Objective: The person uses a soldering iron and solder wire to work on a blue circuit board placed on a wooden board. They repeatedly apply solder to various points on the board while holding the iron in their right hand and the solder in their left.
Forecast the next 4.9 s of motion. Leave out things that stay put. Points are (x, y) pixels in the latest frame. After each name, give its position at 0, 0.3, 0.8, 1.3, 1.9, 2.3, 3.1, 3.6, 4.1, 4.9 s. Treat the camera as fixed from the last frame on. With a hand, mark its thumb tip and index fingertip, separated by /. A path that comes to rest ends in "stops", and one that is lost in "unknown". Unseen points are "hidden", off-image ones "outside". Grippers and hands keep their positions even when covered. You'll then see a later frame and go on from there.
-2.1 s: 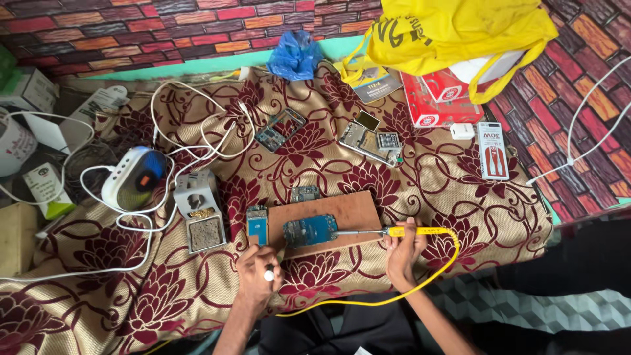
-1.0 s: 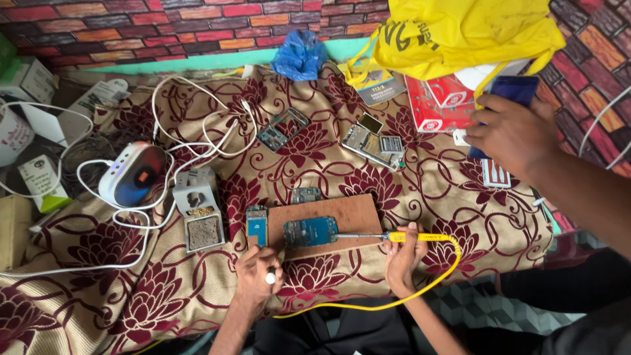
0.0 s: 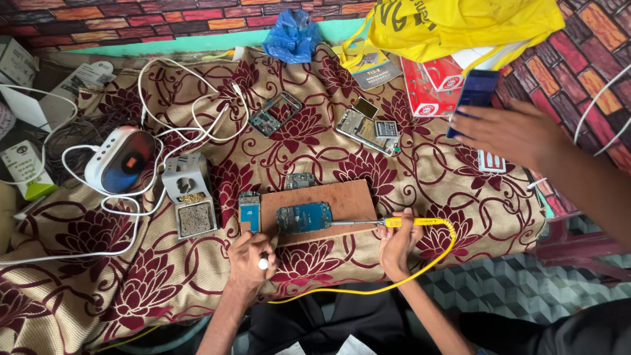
right hand: (407, 212)/(398, 218) (408, 210)/(398, 218) (410, 211)/(399, 218) (422, 210)/(406, 216) (413, 211)/(398, 217) (407, 210)/(395, 216) (401, 208)/(390, 214) (405, 208)/(394, 215) (408, 211)/(393, 215) (401, 214)/(390, 218)

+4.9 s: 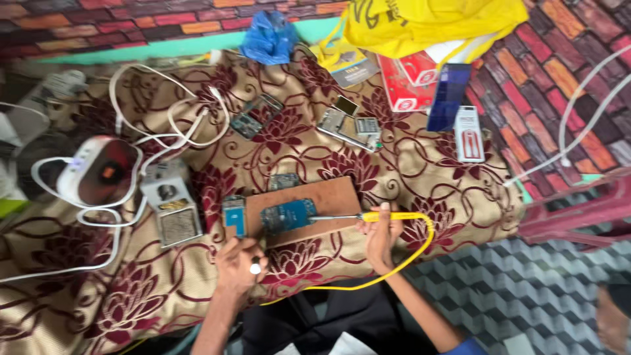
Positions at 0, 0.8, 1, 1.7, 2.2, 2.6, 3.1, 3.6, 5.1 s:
thin black tool with white cap: (255, 263) (256, 259) (256, 258) (255, 258) (256, 256) (258, 254) (261, 255) (263, 251) (269, 252)
left hand: (263, 246)/(256, 246) (263, 244)/(255, 246) (264, 244)/(256, 245) (265, 249)/(255, 251) (265, 247)/(259, 250) (267, 247)/(263, 243) (270, 244)/(261, 248) (273, 247)/(262, 244) (279, 246)/(266, 247)

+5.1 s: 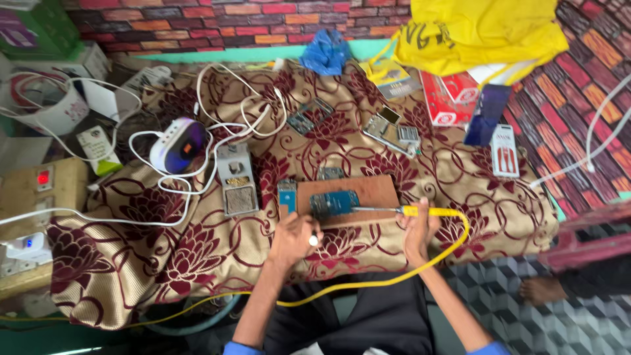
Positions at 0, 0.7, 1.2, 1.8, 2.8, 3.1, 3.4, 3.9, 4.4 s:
left hand: (322, 231)/(311, 229) (320, 227)/(310, 224) (318, 224)/(310, 222) (314, 226)/(307, 224) (313, 218)/(305, 222) stops

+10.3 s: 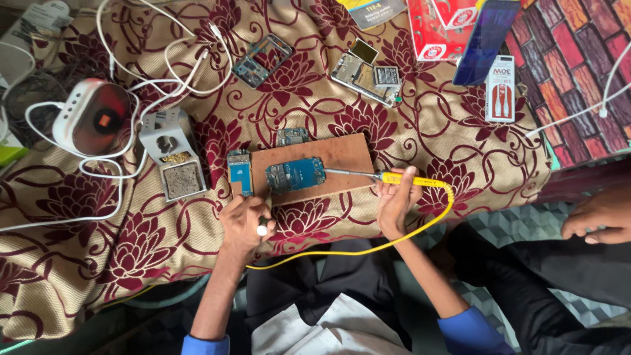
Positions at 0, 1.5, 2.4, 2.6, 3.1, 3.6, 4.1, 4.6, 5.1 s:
yellow soldering iron: (390, 178) (384, 176) (375, 174) (377, 172) (373, 176) (382, 173) (378, 168) (382, 160) (388, 164)
thin black tool with white cap: (262, 224) (271, 215) (266, 218) (263, 222) (267, 214) (273, 213) (270, 209) stops
left hand: (275, 211)/(263, 210) (265, 196)/(269, 193) (258, 200)/(269, 198) (241, 197)/(262, 197) (257, 192)/(274, 193) (265, 195)/(272, 195) (278, 210)/(268, 199) (255, 163)/(271, 163) (261, 147)/(269, 145)
right hand: (414, 171)/(394, 173) (400, 165)/(394, 174) (391, 164)/(385, 165) (396, 164)/(386, 170) (387, 165)/(378, 169) (396, 163)/(387, 166) (394, 165)/(386, 169) (401, 138)/(389, 143) (396, 138)/(384, 147)

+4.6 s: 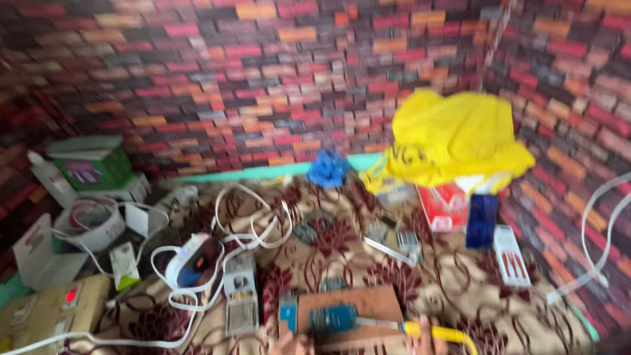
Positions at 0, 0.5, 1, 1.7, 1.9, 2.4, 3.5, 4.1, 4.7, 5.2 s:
yellow soldering iron: (412, 328) (419, 333) (425, 338) (414, 338) stops
left hand: (298, 322)/(311, 324) (305, 307)/(312, 306) outside outside stops
right hand: (426, 307)/(417, 312) (421, 306)/(412, 315) (446, 336)/(431, 339) (429, 329)/(419, 334) stops

